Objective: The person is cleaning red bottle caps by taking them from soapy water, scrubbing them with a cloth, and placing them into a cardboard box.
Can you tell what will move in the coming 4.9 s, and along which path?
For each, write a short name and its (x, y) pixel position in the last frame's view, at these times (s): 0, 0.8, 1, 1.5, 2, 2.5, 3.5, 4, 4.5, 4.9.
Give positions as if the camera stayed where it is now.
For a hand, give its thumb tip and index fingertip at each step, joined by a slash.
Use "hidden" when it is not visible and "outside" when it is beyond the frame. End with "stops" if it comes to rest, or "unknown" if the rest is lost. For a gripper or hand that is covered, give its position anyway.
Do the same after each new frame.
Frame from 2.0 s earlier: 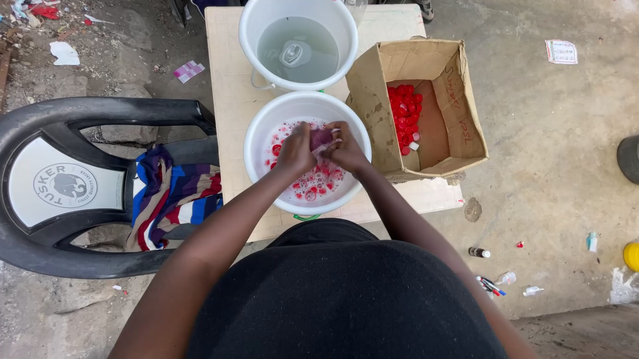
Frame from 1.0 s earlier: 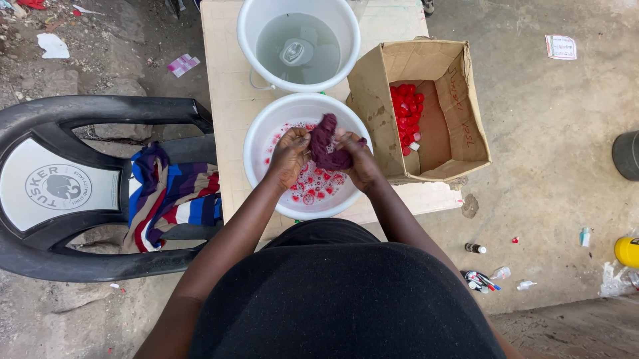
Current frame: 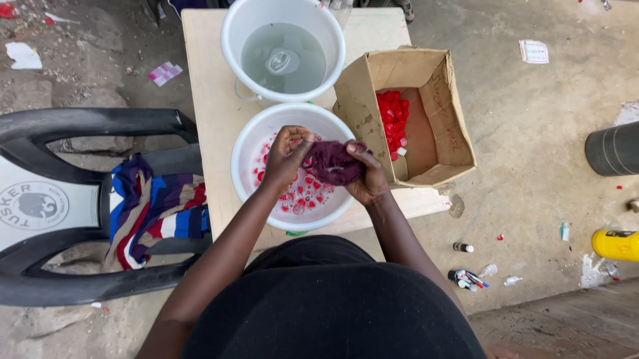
maroon cloth: (333, 163) (342, 157) (343, 157) (335, 166) (360, 169) (347, 167) (340, 158) (325, 172) (328, 190) (329, 176)
red bottle cap: hidden hidden hidden hidden hidden (309, 151) (300, 149) (311, 147) (313, 162) (294, 161)
left hand: (310, 136)/(306, 130) (313, 150)/(311, 134) (302, 152)/(300, 145) (309, 155)/(307, 133) (297, 187)/(298, 177) (314, 158)/(308, 140) (305, 157)/(299, 145) (314, 151)/(310, 144) (320, 171)/(319, 153) (297, 169)/(294, 154)
right hand: (347, 145)/(343, 142) (352, 147)/(355, 138) (359, 146)/(361, 139) (340, 153)/(341, 147) (357, 161)/(353, 144) (335, 168)/(340, 148) (337, 161)/(337, 143) (315, 170)/(314, 151) (317, 178)/(313, 162) (317, 174)/(314, 159)

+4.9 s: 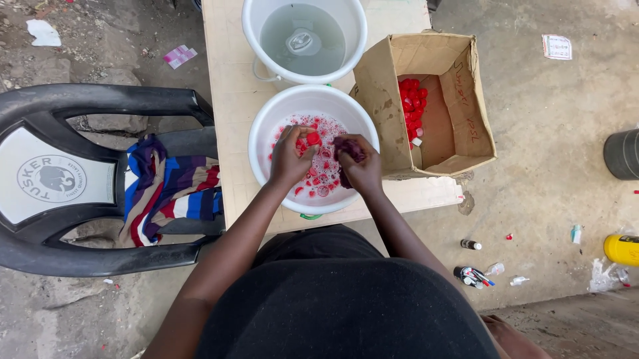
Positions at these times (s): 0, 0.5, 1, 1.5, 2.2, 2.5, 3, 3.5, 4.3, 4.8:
red bottle cap: (313, 139) (311, 139) (323, 139) (324, 141) (323, 151) (323, 149) (323, 148) (325, 144) (328, 139) (323, 137)
left hand: (316, 147)/(314, 131) (314, 150)/(311, 135) (326, 147)/(325, 133) (325, 147)/(323, 136) (323, 159)/(326, 146) (324, 157)/(326, 145) (325, 155)/(327, 142) (326, 152)/(329, 137) (323, 141)/(328, 132) (323, 143)/(320, 127)
right hand: (336, 153)/(335, 136) (343, 150)/(342, 138) (353, 151)/(353, 141) (348, 154)/(346, 140) (347, 154)/(345, 141) (347, 154)/(345, 140) (348, 154)/(345, 141) (348, 153)/(350, 143) (355, 150)/(352, 138) (339, 152)/(343, 151)

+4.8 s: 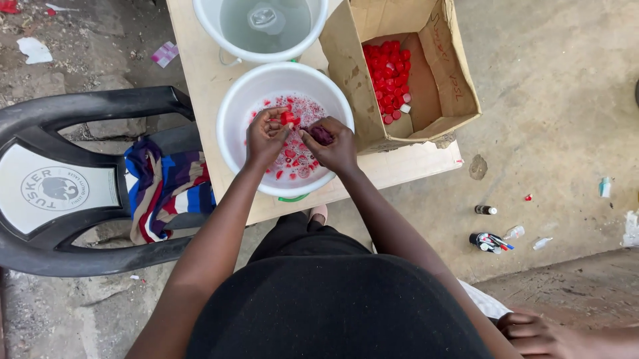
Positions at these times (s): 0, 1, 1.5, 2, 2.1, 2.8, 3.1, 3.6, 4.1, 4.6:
maroon cloth: (321, 135) (406, 73) (408, 66) (346, 90) (316, 115) (302, 139) (305, 132) (304, 143) (307, 131) (323, 132)
red bottle cap: hidden hidden (293, 110) (308, 108) (303, 117) (280, 112) (291, 114) (290, 118) (292, 116) (297, 119)
left hand: (290, 125)/(285, 109) (304, 131)/(303, 116) (305, 116)/(294, 107) (315, 120)/(306, 104) (308, 119)/(312, 109) (289, 114)/(282, 106) (292, 110)/(294, 109) (295, 127)/(294, 109) (295, 124)/(286, 94) (292, 130)/(290, 89)
right hand: (302, 133)/(307, 131) (400, 47)/(402, 58) (398, 43)/(404, 51) (333, 85)/(338, 75) (308, 118)/(307, 107) (288, 121)/(290, 120) (294, 121)/(293, 110) (285, 122)/(291, 122) (290, 117)/(298, 114) (299, 130)/(308, 118)

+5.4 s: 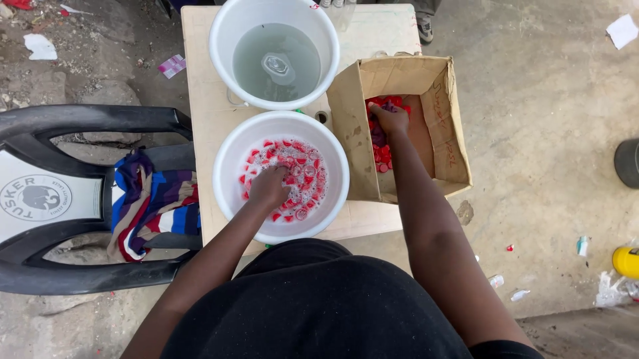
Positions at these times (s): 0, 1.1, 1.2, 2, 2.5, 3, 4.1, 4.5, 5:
maroon cloth: (377, 127) (312, 176) (308, 179) (307, 176) (301, 178) (302, 198) (380, 127) (372, 135) (307, 169)
red bottle cap: hidden (296, 169) (295, 166) (292, 166) (282, 158) (301, 175) hidden hidden hidden
left hand: (292, 188)/(288, 176) (299, 178)/(294, 164) (299, 174)/(294, 161) (294, 173)/(292, 165) (286, 164)/(278, 154) (305, 184)/(302, 168) (295, 174)/(284, 161) (292, 159)/(291, 157) (303, 175)/(298, 169)
right hand: (367, 106)/(379, 113) (299, 155)/(302, 157) (300, 156)/(302, 161) (299, 176)/(299, 167) (300, 158)/(303, 153) (298, 144)/(290, 164) (361, 116)/(371, 116) (362, 126)/(369, 114) (293, 162)/(302, 167)

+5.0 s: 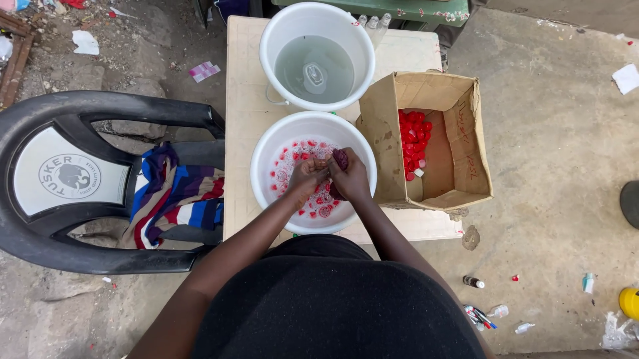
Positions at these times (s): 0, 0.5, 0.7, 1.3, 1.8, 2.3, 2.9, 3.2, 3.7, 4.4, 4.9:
maroon cloth: (339, 164) (345, 174) (344, 168) (349, 162) (354, 178) (371, 166) (406, 134) (425, 123) (344, 154) (342, 175) (341, 182)
red bottle cap: (327, 161) (326, 167) (328, 163) (334, 149) (343, 147) (355, 148) hidden hidden hidden hidden hidden
red bottle cap: hidden hidden hidden hidden hidden hidden hidden (317, 147) (319, 152) (324, 159) (327, 160)
left hand: (334, 169)/(329, 164) (334, 173)/(330, 159) (329, 161)/(326, 157) (338, 149)/(335, 145) (348, 155)/(349, 137) (348, 162)/(349, 128) (325, 171)/(322, 158) (314, 140)/(322, 151) (339, 163)/(337, 157) (327, 167)/(319, 152) (328, 170)/(326, 154)
right hand: (328, 155)/(335, 162) (328, 159)/(335, 160) (335, 162)/(335, 154) (342, 158)/(342, 148) (344, 158)/(337, 151) (349, 153)/(358, 149) (395, 114)/(408, 119) (415, 114)/(426, 109) (335, 160)/(336, 149) (329, 150)/(333, 155) (325, 160)/(330, 165)

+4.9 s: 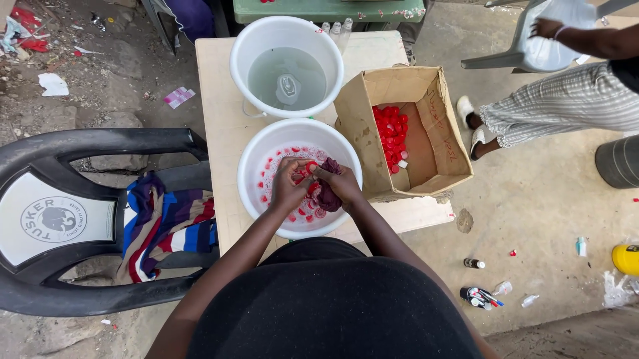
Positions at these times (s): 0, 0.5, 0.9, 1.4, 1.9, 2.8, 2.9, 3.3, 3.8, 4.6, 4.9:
maroon cloth: (329, 185) (330, 161) (332, 163) (345, 164) (403, 127) (305, 167) (301, 171) (305, 162) (303, 164) (308, 164) (311, 180)
red bottle cap: (312, 167) (297, 148) (317, 153) (325, 152) hidden hidden hidden hidden hidden hidden hidden
left hand: (314, 176)/(310, 161) (293, 147)/(296, 148) (321, 162)/(315, 145) (320, 163)/(327, 128) (317, 186)/(314, 171) (309, 191)/(299, 180) (305, 189)/(297, 178) (309, 181)/(301, 171) (284, 153)/(281, 154) (322, 170)/(318, 162) (324, 199)/(325, 181)
right hand: (310, 167)/(315, 170) (320, 156)/(323, 148) (319, 157)/(327, 146) (319, 158)/(327, 148) (396, 104)/(401, 108) (307, 162)/(309, 160) (301, 174)/(306, 168) (311, 163)/(303, 148) (307, 166)/(314, 160) (323, 158)/(319, 143) (309, 187)/(304, 168)

